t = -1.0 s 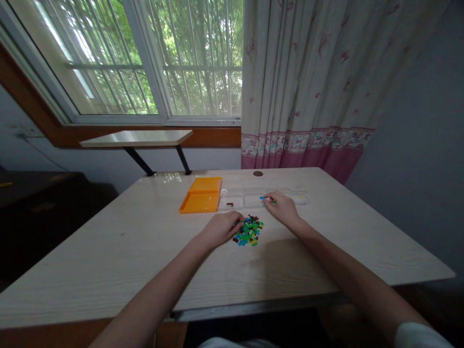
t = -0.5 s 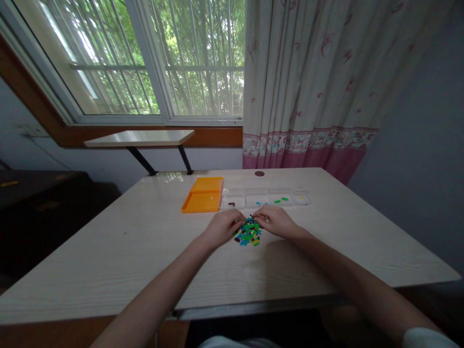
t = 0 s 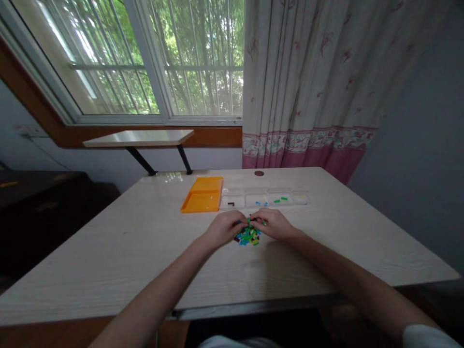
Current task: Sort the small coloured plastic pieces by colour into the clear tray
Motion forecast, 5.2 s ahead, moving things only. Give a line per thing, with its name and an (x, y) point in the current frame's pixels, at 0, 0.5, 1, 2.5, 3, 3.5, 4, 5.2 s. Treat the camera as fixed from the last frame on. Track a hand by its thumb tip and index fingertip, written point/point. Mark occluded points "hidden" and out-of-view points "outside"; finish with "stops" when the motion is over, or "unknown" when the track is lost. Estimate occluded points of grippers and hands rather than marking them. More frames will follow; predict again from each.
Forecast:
small green plastic piece: (249, 221) (261, 203) (266, 200) hidden (280, 197) stops
small yellow plastic piece: hidden hidden hidden hidden hidden hidden (260, 224) (250, 221)
left hand: (246, 224)/(247, 225) (236, 219)/(238, 220) (235, 222)/(240, 222) (236, 222)/(241, 222) (237, 222)/(240, 223) (237, 223)/(241, 223) (241, 223)/(244, 222) (246, 223)/(248, 222)
right hand: (252, 224)/(250, 220) (266, 206)/(263, 204) (270, 203)/(267, 200) (274, 203)/(271, 203) (268, 226)/(262, 224) (263, 227)/(259, 227) (263, 228)/(261, 229) (253, 221)/(252, 220)

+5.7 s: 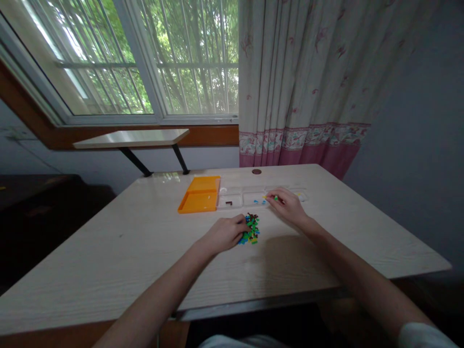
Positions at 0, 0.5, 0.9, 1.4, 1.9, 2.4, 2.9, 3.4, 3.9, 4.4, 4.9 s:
small yellow plastic piece: (266, 198) (266, 197) (268, 195) (300, 195) stops
small white plastic piece: hidden hidden hidden hidden hidden hidden hidden (250, 227) (247, 222) (245, 217) (234, 207)
left hand: (242, 233)/(250, 233) (243, 233)/(250, 232) (242, 233)/(249, 231) (240, 233)/(250, 231) (239, 229)/(246, 230) (232, 220)/(237, 219) (233, 221)/(238, 220) (235, 223)/(239, 222) (244, 225)/(248, 221) (243, 220)/(244, 220) (232, 208)/(233, 208)
right hand: (269, 199)/(267, 199) (271, 199)/(268, 199) (273, 198)/(270, 197) (304, 193)/(303, 194) (269, 211)/(266, 211) (257, 228)/(249, 229) (256, 230)/(249, 230) (253, 229)/(251, 230) (249, 221)/(251, 223) (251, 216)/(251, 219) (247, 233)/(239, 218)

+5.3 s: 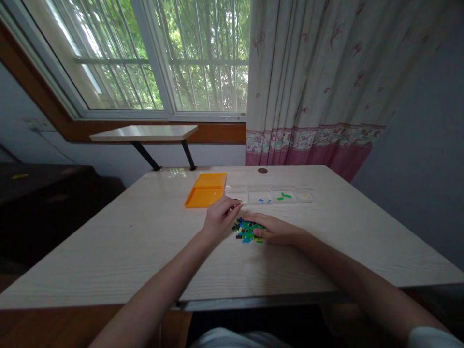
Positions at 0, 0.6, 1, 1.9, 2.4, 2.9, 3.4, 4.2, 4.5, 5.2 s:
small white plastic piece: (242, 203) (243, 204) (243, 204) (215, 198) (213, 202) stops
small brown plastic piece: hidden (255, 215) (257, 217) (260, 218) (256, 216) (254, 215) (244, 206) (237, 200) (234, 199) (232, 201)
left hand: (240, 207)/(241, 205) (240, 207)/(242, 206) (240, 208)/(242, 207) (214, 194)/(209, 199) (248, 218)/(246, 217) (251, 217)/(249, 217) (243, 210)/(243, 209) (236, 203)/(236, 202) (234, 202)/(234, 201) (228, 200)/(227, 200)
right hand: (253, 232)/(242, 220) (263, 216)/(254, 215) (262, 219)/(257, 219) (262, 220)/(260, 221) (257, 215)/(258, 217) (255, 213)/(254, 217) (259, 219)/(261, 218) (266, 233)/(268, 225) (267, 232)/(268, 225) (270, 224)/(268, 223)

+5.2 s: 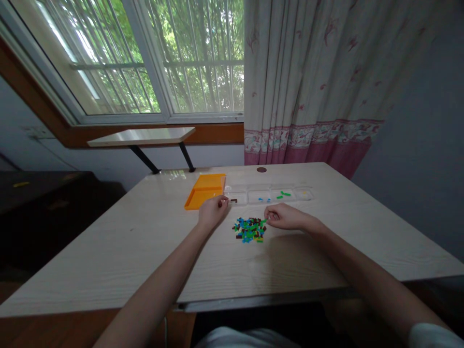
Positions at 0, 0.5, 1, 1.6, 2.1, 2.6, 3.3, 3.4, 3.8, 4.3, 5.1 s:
small green plastic piece: (264, 221) (252, 220) (253, 220) (258, 212) (269, 196) (269, 195) (284, 191) stops
small blue plastic piece: hidden hidden hidden hidden hidden hidden hidden hidden (251, 220) (252, 220) (267, 200)
left hand: (228, 201)/(227, 201) (250, 223)/(252, 219) (250, 222)/(251, 221) (248, 218)/(248, 218) (234, 218)/(237, 219) (232, 222)/(238, 221) (235, 220)/(236, 223) (237, 220)/(236, 221) (249, 220)/(249, 223) (250, 218)/(250, 221) (238, 219)/(246, 215)
right hand: (271, 222)/(268, 222) (256, 224)/(258, 224) (256, 224)/(256, 219) (260, 215)/(260, 212) (271, 199)/(271, 195) (272, 199)/(272, 194) (286, 193)/(284, 192) (281, 196)/(279, 195) (256, 220)/(253, 214) (257, 220)/(254, 217) (270, 203)/(267, 200)

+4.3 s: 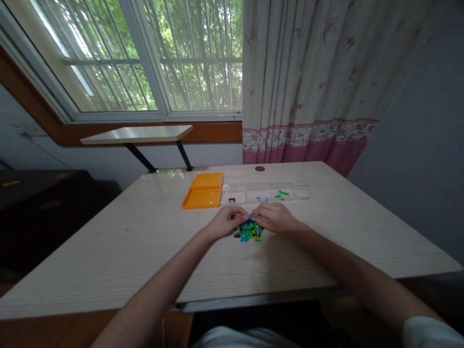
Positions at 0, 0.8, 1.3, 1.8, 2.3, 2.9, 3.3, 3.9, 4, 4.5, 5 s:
small blue plastic piece: (250, 218) (265, 199) stops
small brown plastic piece: hidden hidden hidden hidden hidden (261, 218) (261, 219) (258, 215) (257, 211) (251, 214) (236, 198)
left hand: (248, 217)/(248, 220) (236, 218)/(244, 214) (238, 218)/(241, 218) (238, 218)/(241, 218) (239, 218)/(242, 219) (237, 219)/(244, 218) (236, 219)/(244, 218) (241, 216)/(246, 216) (244, 217)/(248, 216) (248, 216)/(249, 216) (234, 202)/(235, 201)
right hand: (255, 219)/(252, 216) (268, 202)/(265, 199) (269, 199)/(266, 196) (270, 194)/(269, 191) (264, 216)/(260, 216) (267, 218)/(260, 219) (265, 221)/(261, 219) (263, 215)/(260, 216) (260, 212)/(259, 214) (254, 213)/(253, 216) (257, 224)/(255, 223)

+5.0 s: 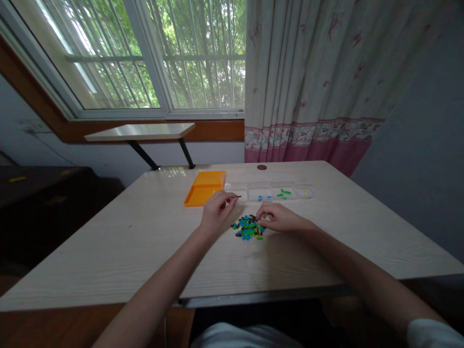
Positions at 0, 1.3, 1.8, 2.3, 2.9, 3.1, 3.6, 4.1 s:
small green plastic piece: (257, 221) (252, 222) (252, 214) (252, 215) (252, 213) (252, 213) (271, 192) (271, 193)
left hand: (236, 200)/(237, 200) (225, 194)/(225, 193) (250, 218)/(249, 214) (247, 217)/(248, 216) (247, 217)/(248, 216) (248, 215)/(248, 214) (239, 217)/(241, 219) (244, 242)/(246, 239)
right hand: (259, 223)/(257, 221) (255, 225)/(252, 224) (258, 216)/(255, 214) (256, 217)/(254, 212) (257, 215)/(254, 212) (258, 214)/(255, 211) (276, 195)/(272, 192) (275, 196)/(272, 192)

